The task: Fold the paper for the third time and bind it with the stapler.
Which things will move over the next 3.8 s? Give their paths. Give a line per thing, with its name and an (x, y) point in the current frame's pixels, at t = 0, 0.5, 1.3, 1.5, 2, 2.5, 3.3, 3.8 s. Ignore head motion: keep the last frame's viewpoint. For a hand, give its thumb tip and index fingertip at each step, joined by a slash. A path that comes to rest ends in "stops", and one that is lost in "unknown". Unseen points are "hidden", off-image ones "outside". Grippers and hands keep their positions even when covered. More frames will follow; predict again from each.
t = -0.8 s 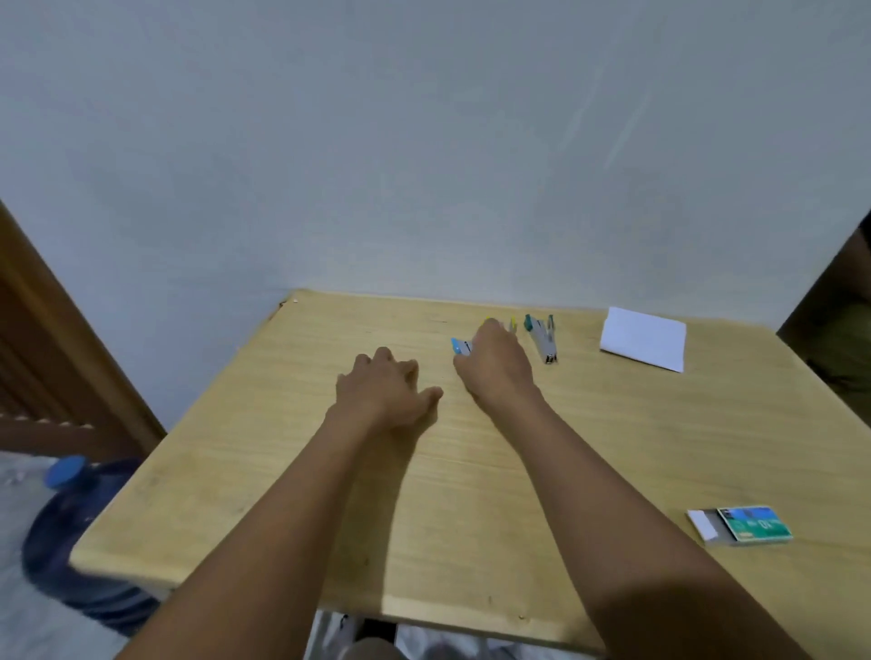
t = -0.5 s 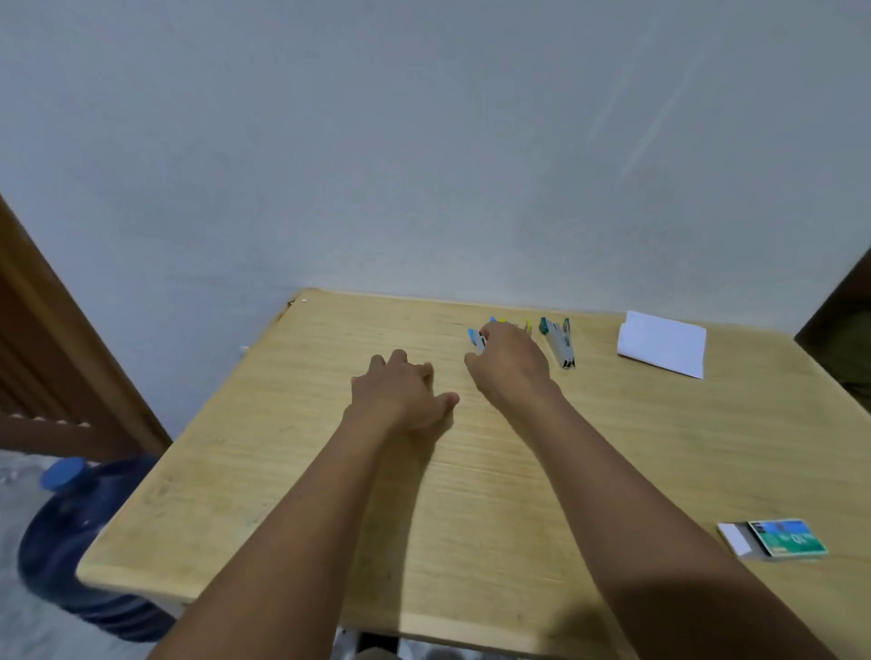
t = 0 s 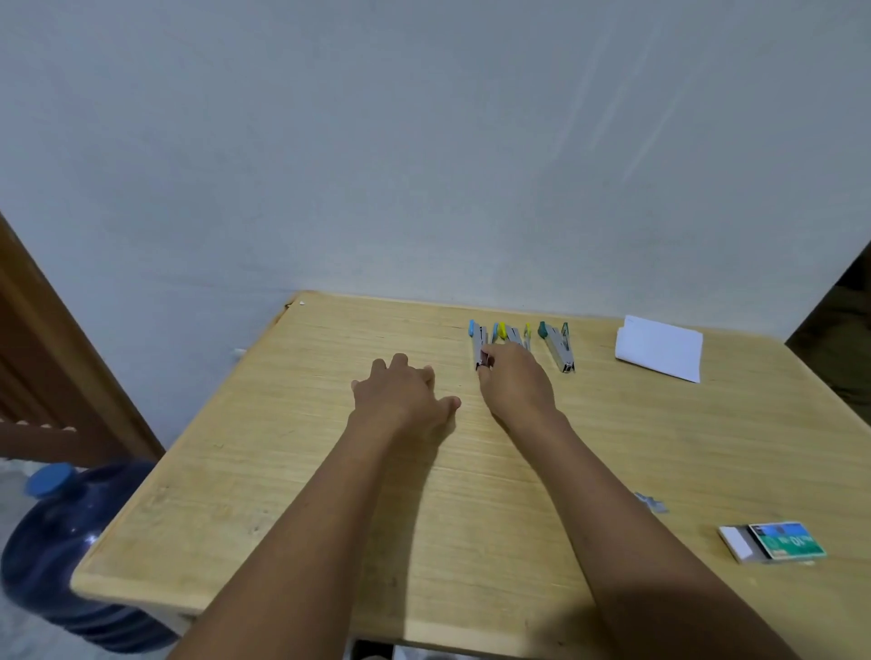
green and blue staple box: (781, 542) (781, 542) (772, 537) (769, 545) (761, 550) (756, 546) (746, 582) (743, 599)
loose staple strips: (651, 504) (651, 504) (651, 504) (651, 504) (651, 504) (651, 504) (668, 554) (682, 593)
left hand: (458, 394)/(429, 374) (456, 394)/(429, 376) (711, 559)/(682, 517) (729, 552)/(708, 532) (748, 551)/(725, 522) (715, 521)/(689, 476) (693, 586)/(699, 571) (667, 601)/(683, 583)
right hand: (492, 366)/(484, 374) (486, 362)/(485, 349) (775, 530)/(758, 508) (769, 533)/(754, 508) (754, 540)/(740, 511) (754, 540)/(742, 502) (748, 577)/(733, 543) (718, 588)/(728, 560)

